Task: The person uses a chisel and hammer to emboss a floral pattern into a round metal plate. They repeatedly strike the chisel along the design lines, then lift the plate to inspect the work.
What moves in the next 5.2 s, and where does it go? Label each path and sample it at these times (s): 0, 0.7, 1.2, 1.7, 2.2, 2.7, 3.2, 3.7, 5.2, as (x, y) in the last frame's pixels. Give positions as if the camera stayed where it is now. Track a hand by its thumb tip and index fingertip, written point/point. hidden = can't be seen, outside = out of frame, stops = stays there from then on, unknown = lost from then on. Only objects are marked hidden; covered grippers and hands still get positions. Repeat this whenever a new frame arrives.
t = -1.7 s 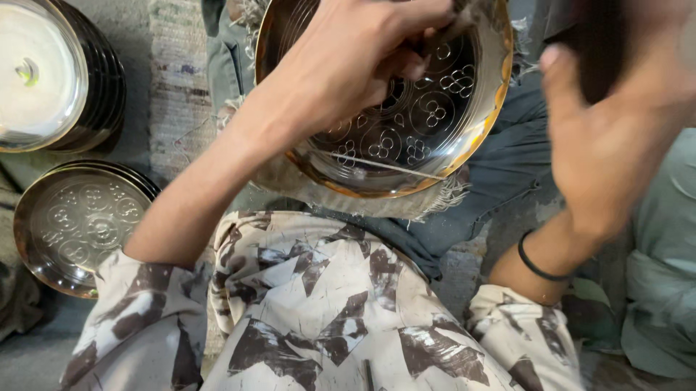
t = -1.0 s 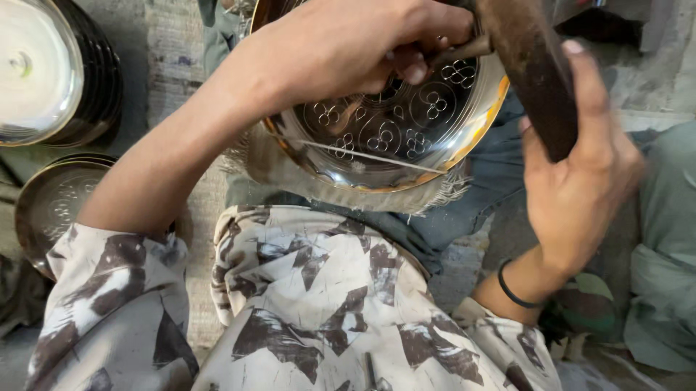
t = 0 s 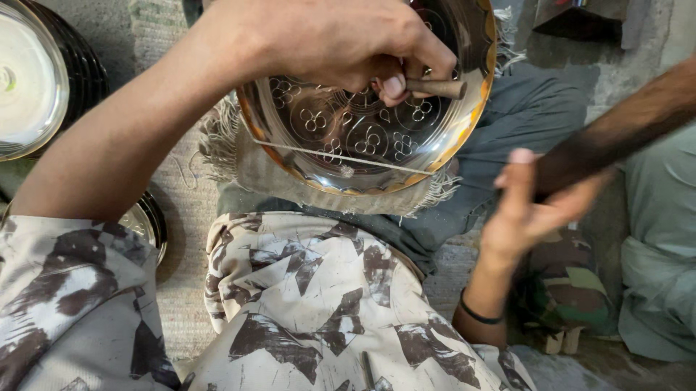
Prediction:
metal chisel: (433, 88) (425, 61) (387, 24) (361, 14) (344, 19) (403, 3) (434, 52) (434, 71) (371, 4)
dark wooden mallet stick: (620, 130) (591, 83) (502, 20) outside outside (558, 38) (615, 62) (604, 93) (636, 37)
left hand: (389, 84)/(403, 80) (351, 76)/(402, 58) (366, 54)/(386, 20) (345, 53)/(353, 15) (338, 57)/(331, 19) (388, 63)/(394, 6) (384, 76)/(419, 41) (361, 82)/(424, 56) (376, 51)/outside
right hand: (523, 155)/(596, 139) (509, 112)/(576, 78) (511, 67)/(544, 13) (526, 15)/outside (492, 21)/(521, 1) (518, 98)/(592, 56) (538, 108)/(643, 71) (531, 131)/(654, 104) (585, 64)/(591, 46)

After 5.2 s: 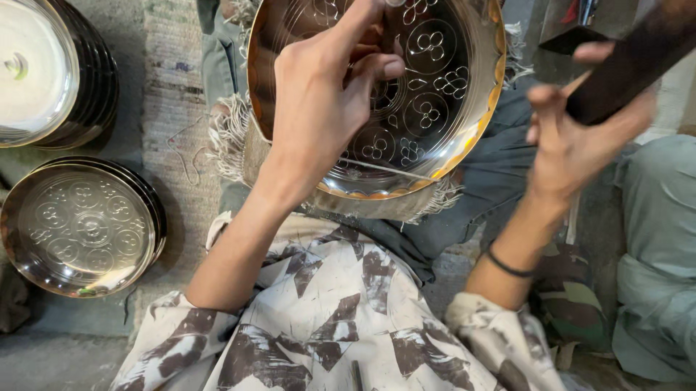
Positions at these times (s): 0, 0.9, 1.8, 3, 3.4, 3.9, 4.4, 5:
metal chisel: (383, 13) (424, 26) (444, 103) (445, 109) (444, 79) (443, 105) (439, 114) (196, 72)
dark wooden mallet stick: (636, 60) (586, 30) (549, 130) (547, 141) (500, 123) (577, 133) (489, 141) (478, 176)
left hand: (385, 58)/(387, 1) (377, 66)/(416, 18) (395, 98)/(438, 92) (398, 91)/(448, 98) (396, 80)/(426, 72) (382, 91)/(433, 95) (396, 97)/(434, 100) (249, 98)/(236, 72)
right hand: (587, 83)/(593, 66) (550, 55)/(591, 39) (492, 157)/(552, 150) (491, 158)/(550, 143) (484, 164)/(530, 138) (481, 170)/(533, 162) (484, 171)/(531, 157) (467, 181)/(490, 154)

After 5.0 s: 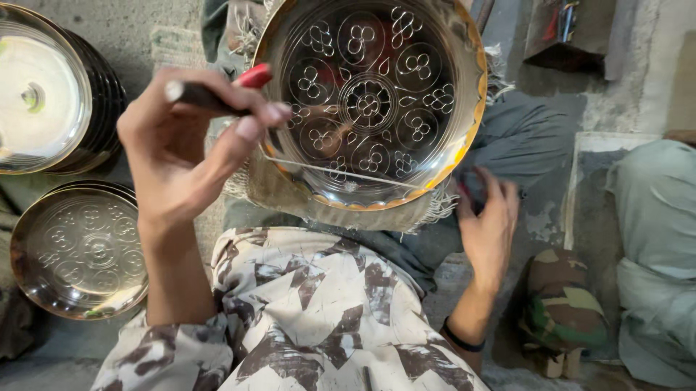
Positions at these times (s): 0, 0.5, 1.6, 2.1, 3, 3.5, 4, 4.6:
metal chisel: (203, 98) (225, 81) (166, 24) (92, 109) (23, 189) hidden hidden hidden
floral embossed metal plate: (370, 98) (371, 94) (408, 67) (194, 145) (101, 252) (97, 254) (95, 255) (84, 250)
shiny metal plate with plain circles: (24, 96) (24, 96) (24, 96) (24, 96) (24, 96) (24, 96) (24, 96) (15, 83)
left hand: (253, 120)/(240, 96) (272, 83)/(236, 94) outside/(204, 29) (88, 83)/(55, 97) (82, 163)/(48, 186) (105, 172)/(59, 184) (74, 186)/(31, 165) outside/(27, 131)
right hand: (464, 191)/(485, 165) (470, 131)/(477, 113) (532, 134)/(565, 127) (493, 181)/(509, 165) (496, 122)/(552, 94) (488, 128)/(533, 96) (483, 131)/(508, 103) (481, 129)/(492, 109)

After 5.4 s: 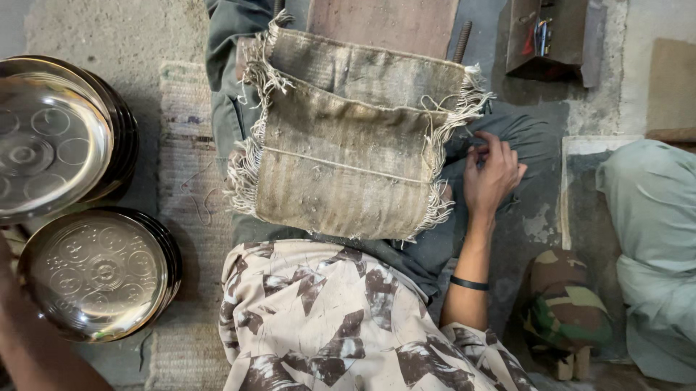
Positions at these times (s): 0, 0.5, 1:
shiny metal plate with plain circles: (27, 150) (68, 184) (135, 82)
left hand: (24, 174)/(40, 174) (36, 175)/(43, 168) (51, 109)/(44, 79)
right hand: (471, 139)/(476, 120) (470, 141)/(479, 122) (367, 197)/(373, 175)

